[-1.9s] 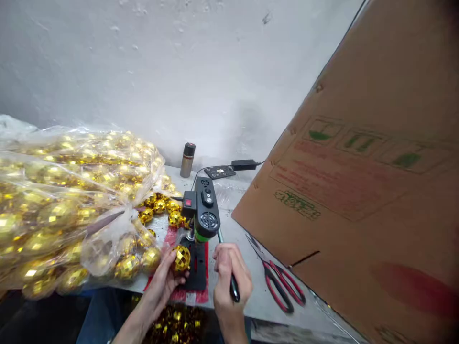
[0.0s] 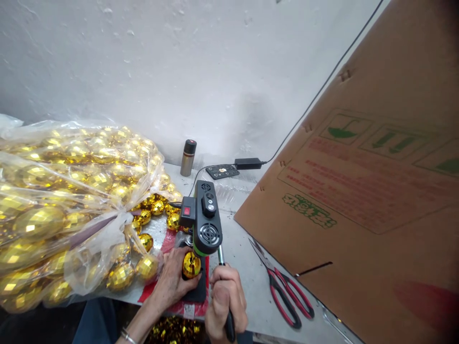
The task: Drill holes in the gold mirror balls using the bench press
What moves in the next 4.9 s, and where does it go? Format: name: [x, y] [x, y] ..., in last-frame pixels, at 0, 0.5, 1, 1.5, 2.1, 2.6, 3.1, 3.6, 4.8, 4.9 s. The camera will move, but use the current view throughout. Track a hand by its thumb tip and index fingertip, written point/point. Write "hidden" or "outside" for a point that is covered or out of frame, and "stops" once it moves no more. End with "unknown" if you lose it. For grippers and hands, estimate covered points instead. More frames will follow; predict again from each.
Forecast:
gold mirror ball: [174, 222] [174, 222] [174, 222] [174, 222] [173, 218] [175, 251] [189, 265] [190, 265] [188, 268] [187, 267]
black-handled drill press lever: [228, 318] [228, 317] [227, 315] [241, 309] [234, 316] [246, 302] [246, 305] [229, 319] [227, 316] [226, 315]
left hand: [195, 273]/[193, 258] [193, 273]/[194, 254] [195, 274]/[195, 253] [194, 275]/[193, 251] [178, 216]/[173, 211] [180, 248]/[175, 235] [191, 270]/[191, 249] [193, 274]/[193, 251] stops
right hand: [224, 286]/[208, 298] [223, 285]/[206, 294] [222, 283]/[208, 296] [228, 268]/[213, 284] [226, 272]/[212, 291] [233, 257]/[220, 287] [232, 260]/[219, 287] [223, 282]/[209, 298] [221, 284]/[208, 295] [220, 285]/[205, 295]

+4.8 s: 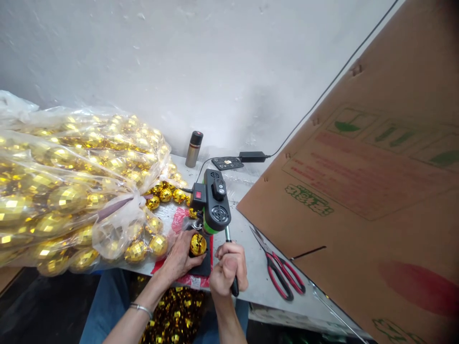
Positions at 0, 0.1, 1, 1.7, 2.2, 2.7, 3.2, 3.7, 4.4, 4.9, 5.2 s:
gold mirror ball: [198, 245] [197, 244] [194, 273] hidden hidden hidden hidden hidden hidden hidden hidden
gold mirror ball: [154, 226] [154, 226] [154, 226] [164, 215] [191, 241] [192, 243] [197, 241] stops
black-handled drill press lever: [234, 281] [233, 281] [243, 276] [241, 278] [248, 274] [255, 269] [259, 262] [255, 272] [238, 283] stops
left hand: [199, 254]/[198, 234] [199, 254]/[198, 235] [176, 237]/[183, 225] [166, 217]/[164, 208] [192, 249]/[192, 230] [191, 252]/[191, 232] [196, 251]/[199, 231] [200, 253]/[200, 238] stops
right hand: [229, 256]/[216, 266] [227, 258]/[214, 266] [235, 243]/[223, 263] [235, 247]/[222, 262] [238, 241]/[226, 257] [241, 234]/[233, 256] [243, 228]/[237, 254] [242, 236]/[231, 256] [231, 255]/[218, 265] stops

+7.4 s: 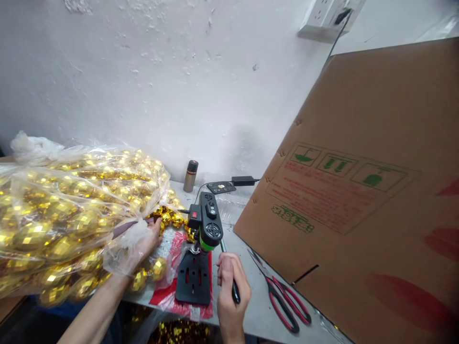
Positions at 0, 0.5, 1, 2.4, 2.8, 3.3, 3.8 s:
black-handled drill press lever: [234, 289] [242, 272] [240, 279] [232, 300] [231, 300] [230, 299] [221, 298]
right hand: [227, 259]/[215, 273] [231, 243]/[222, 266] [230, 250]/[220, 268] [225, 273]/[212, 283] [226, 272]/[212, 282] [226, 272]/[214, 285] [219, 281]/[208, 291]

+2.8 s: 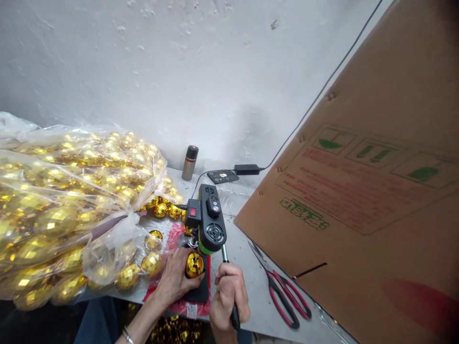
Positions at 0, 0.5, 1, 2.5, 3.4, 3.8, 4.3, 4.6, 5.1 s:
gold mirror ball: [154, 241] [154, 241] [154, 241] [170, 245] [193, 265] stops
black-handled drill press lever: [234, 312] [233, 312] [222, 303] [244, 303] [244, 305] [235, 311] stops
left hand: [196, 273]/[196, 256] [196, 273]/[196, 257] [198, 274]/[196, 257] [174, 241]/[170, 232] [196, 273]/[195, 253] stops
right hand: [228, 279]/[211, 288] [228, 279]/[214, 292] [220, 285]/[207, 294] [233, 264]/[221, 286] [233, 265]/[220, 281] [227, 277]/[214, 291] stops

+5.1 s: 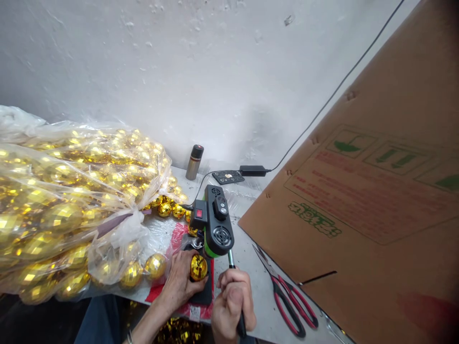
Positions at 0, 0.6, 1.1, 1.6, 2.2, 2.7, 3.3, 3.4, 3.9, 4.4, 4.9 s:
gold mirror ball: [198, 268] [199, 267] [185, 306] hidden hidden hidden hidden hidden hidden hidden hidden
gold mirror ball: [156, 268] [156, 268] [156, 268] [158, 274] [162, 242] [184, 265] [196, 266] stops
black-handled drill press lever: [240, 319] [227, 313] [250, 313] [247, 313] [247, 316] [256, 313] [255, 316] [255, 315] [242, 320] stops
left hand: [199, 277]/[199, 256] [201, 276]/[200, 256] [188, 287]/[184, 256] [156, 254]/[160, 247] [169, 243]/[164, 226] [191, 264]/[183, 256] [198, 274]/[195, 253] [199, 274]/[197, 255] stops
right hand: [234, 285]/[218, 299] [226, 288]/[212, 300] [242, 271]/[224, 283] [238, 274]/[222, 285] [239, 275]/[225, 293] [244, 268]/[230, 293] [243, 273]/[230, 295] [242, 272]/[228, 294] [237, 283]/[221, 300] [236, 285]/[220, 301] [234, 286]/[219, 300]

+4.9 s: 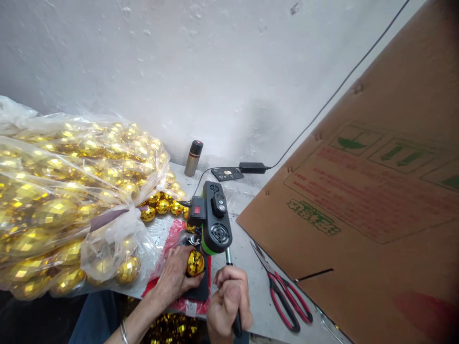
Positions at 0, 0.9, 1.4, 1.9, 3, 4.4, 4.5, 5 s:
gold mirror ball: [195, 263] [193, 265] [172, 335] hidden hidden hidden hidden hidden
gold mirror ball: [191, 226] [191, 226] [191, 226] [183, 216] [182, 264] [176, 302] [182, 314] [180, 295]
black-handled drill press lever: [236, 318] [243, 316] [245, 312] [241, 313] [247, 313] [247, 288] stops
left hand: [196, 273]/[196, 252] [197, 273]/[197, 251] [183, 231]/[189, 223] [193, 219]/[187, 211] [188, 272]/[181, 251] [174, 277]/[180, 280] [176, 281]/[183, 285] [177, 278]/[183, 284]
right hand: [231, 284]/[215, 297] [235, 277]/[220, 288] [234, 272]/[219, 291] [234, 274]/[219, 294] [236, 273]/[220, 287] [207, 302]/[199, 291] [190, 317]/[187, 299] [211, 299]/[195, 289]

